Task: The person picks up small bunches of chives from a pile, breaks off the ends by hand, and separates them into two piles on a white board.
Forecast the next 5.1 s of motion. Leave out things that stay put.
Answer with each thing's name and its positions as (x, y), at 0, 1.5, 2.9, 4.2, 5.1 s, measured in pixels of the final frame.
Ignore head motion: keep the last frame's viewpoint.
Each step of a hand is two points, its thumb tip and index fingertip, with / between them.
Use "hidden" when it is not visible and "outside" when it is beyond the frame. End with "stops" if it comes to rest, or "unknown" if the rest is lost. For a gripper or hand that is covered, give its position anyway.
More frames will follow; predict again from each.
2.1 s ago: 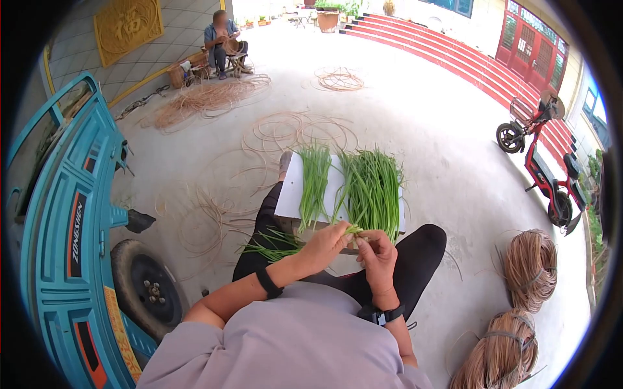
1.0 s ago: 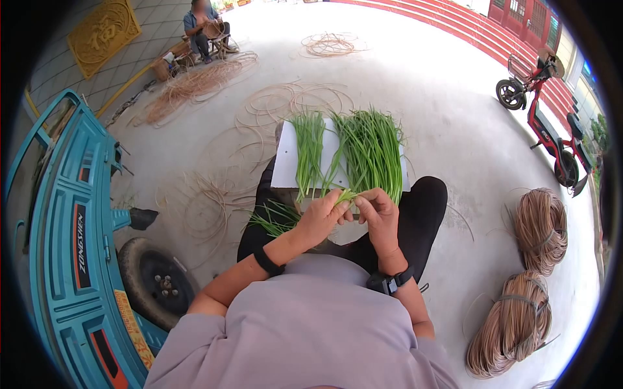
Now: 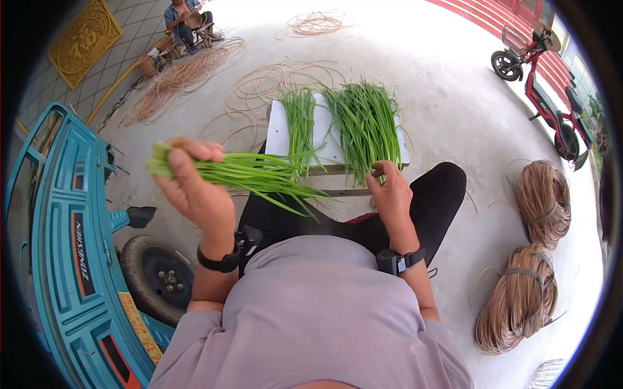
bunch of green chives: (238, 172) (283, 198) stops
left hand: (169, 155)/(189, 146) (339, 184)/(336, 180) (334, 180)/(330, 178) (336, 181)/(335, 176) (340, 183)/(336, 180)
right hand: (370, 176)/(378, 166) (348, 192)/(348, 184) (361, 189)/(364, 178) (355, 187)/(352, 180) (346, 184)/(347, 176)

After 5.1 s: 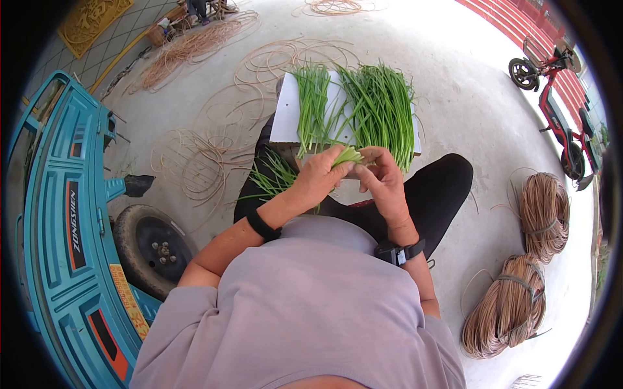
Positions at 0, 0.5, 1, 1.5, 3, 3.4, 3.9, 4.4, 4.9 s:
bunch of green chives: (289, 174) (289, 175) (289, 176) (288, 176) (302, 168) (312, 169) (323, 149) (323, 153) (286, 114)
left hand: (352, 164)/(348, 161) (352, 165)/(348, 161) (352, 165)/(348, 161) (350, 165)/(348, 162) (361, 192)/(369, 181) (362, 210)/(372, 208) (362, 223)/(370, 219) (346, 192)/(349, 185) (306, 118)/(310, 129)
right hand: (359, 166)/(360, 158) (360, 164)/(360, 161) (361, 163)/(359, 161) (362, 162)/(360, 158) (361, 157)/(334, 186) (344, 185)/(334, 177) (342, 187)/(334, 187) (332, 192)/(331, 200) (324, 199)/(324, 195)

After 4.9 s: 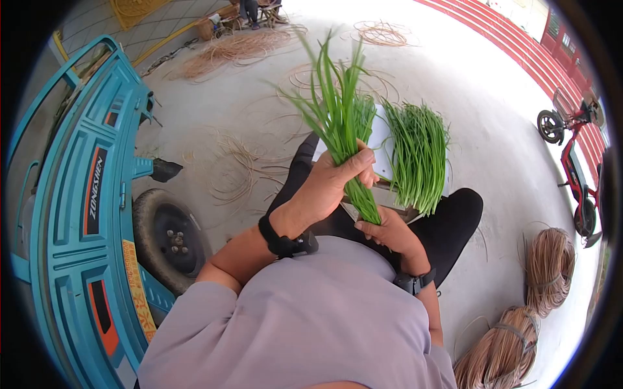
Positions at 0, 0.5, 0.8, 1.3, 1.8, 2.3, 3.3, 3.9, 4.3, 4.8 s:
bunch of green chives: (343, 141) (324, 153) (319, 158) (315, 173) (311, 174) (308, 161) (396, 178) (397, 181) (395, 174) (385, 23)
left hand: (368, 151)/(368, 161) (331, 139)/(339, 162) (311, 135)/(325, 158) (284, 145)/(306, 169) (263, 140)/(297, 168) (255, 109)/(279, 118) (376, 198)/(366, 205) (383, 218)/(384, 214) (384, 196)/(380, 201) (378, 33)/(377, 43)
right hand: (358, 225)/(358, 221) (357, 229)/(362, 226) (359, 228)/(362, 226) (362, 223)/(366, 217) (361, 220)/(363, 213) (363, 220)/(367, 218) (387, 185)/(381, 193) (380, 183)/(366, 186) (390, 181)/(369, 184) (398, 183)/(380, 183)

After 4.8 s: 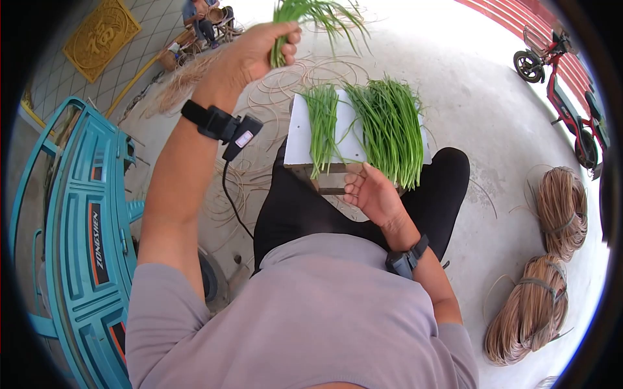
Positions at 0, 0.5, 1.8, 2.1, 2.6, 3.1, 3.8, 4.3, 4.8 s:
bunch of green chives: (304, 10) (325, 120) (328, 128) (328, 128) hidden hidden hidden hidden hidden
small bunch of green chives: hidden hidden hidden hidden (375, 147) (371, 164) (309, 161) (329, 158) (321, 184)
left hand: (296, 23)/(299, 32) (323, 141)/(318, 149) (361, 183)/(358, 190) (368, 179)/(365, 186) (363, 176)/(356, 176) (358, 182)/(352, 173) (273, 135)/(304, 140) (357, 155)/(353, 154) (377, 177)/(386, 170)
right hand: (367, 164)/(349, 169) (384, 161)/(368, 162) (353, 224)/(352, 235) (355, 220)/(352, 230) (370, 180)/(367, 155) (371, 174)/(365, 160) (353, 197)/(349, 194) (354, 219)/(359, 222) (356, 218)/(359, 220)

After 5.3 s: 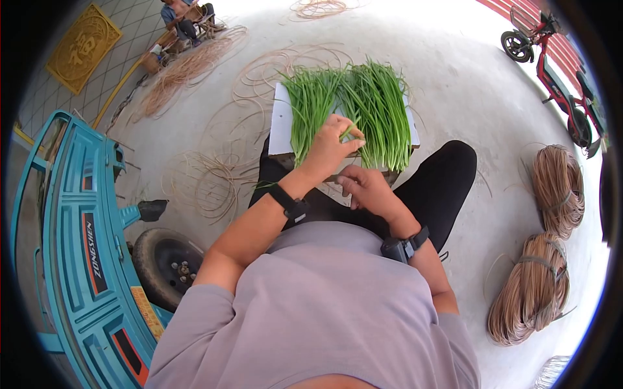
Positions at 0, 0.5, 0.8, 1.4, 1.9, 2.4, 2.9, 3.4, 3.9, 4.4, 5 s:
small bunch of green chives: (307, 163) (312, 167) (309, 165) (287, 91) (284, 159) (307, 169) (308, 168) (307, 166) (306, 164) (180, 148) (297, 171)
left hand: (361, 142)/(357, 135) (364, 155)/(358, 149) (365, 157)/(362, 150) (248, 73)/(270, 73) (344, 140)/(343, 127) (359, 156)/(361, 148) (357, 147)/(358, 138) (357, 145)/(359, 137) (358, 150)/(360, 142) (88, 169)/(91, 140) (350, 161)/(357, 150)
right hand: (341, 181)/(342, 187) (368, 153)/(372, 149) (371, 153)/(373, 149) (391, 145)/(381, 146) (412, 144)/(399, 142) (407, 144)/(396, 143) (398, 145)/(388, 144) (370, 155)/(370, 150) (377, 149)/(377, 149) (393, 145)/(392, 145) (393, 145)/(390, 146)

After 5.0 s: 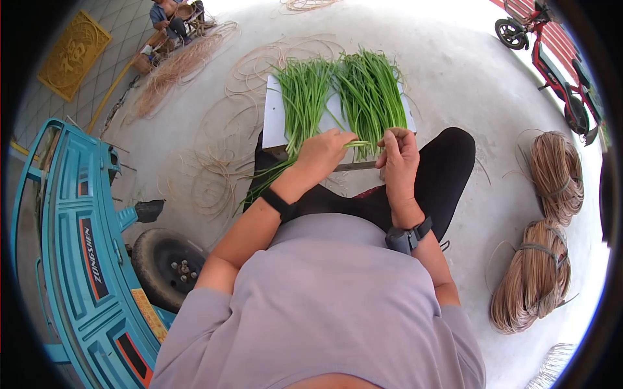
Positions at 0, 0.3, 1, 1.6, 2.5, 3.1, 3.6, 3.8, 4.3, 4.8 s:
small bunch of green chives: (292, 163) (300, 159) (300, 158) (302, 159) (303, 161) (174, 157) (293, 165) (298, 164) (312, 161) (304, 167)
left hand: (346, 151)/(353, 139) (350, 144)/(361, 136) (359, 133)/(358, 126) (356, 136)/(363, 114) (360, 133)/(365, 122) (69, 252)/(50, 167) (342, 158)/(348, 143) (349, 156)/(355, 146) (368, 141)/(365, 134) (363, 145)/(360, 141)
right hand: (389, 133)/(386, 134) (389, 134)/(387, 134) (371, 140)/(370, 131) (390, 134)/(388, 128) (384, 139)/(384, 129) (390, 136)/(387, 128) (391, 134)/(388, 129) (398, 134)/(393, 128) (397, 130)/(388, 126) (375, 136)/(370, 132)

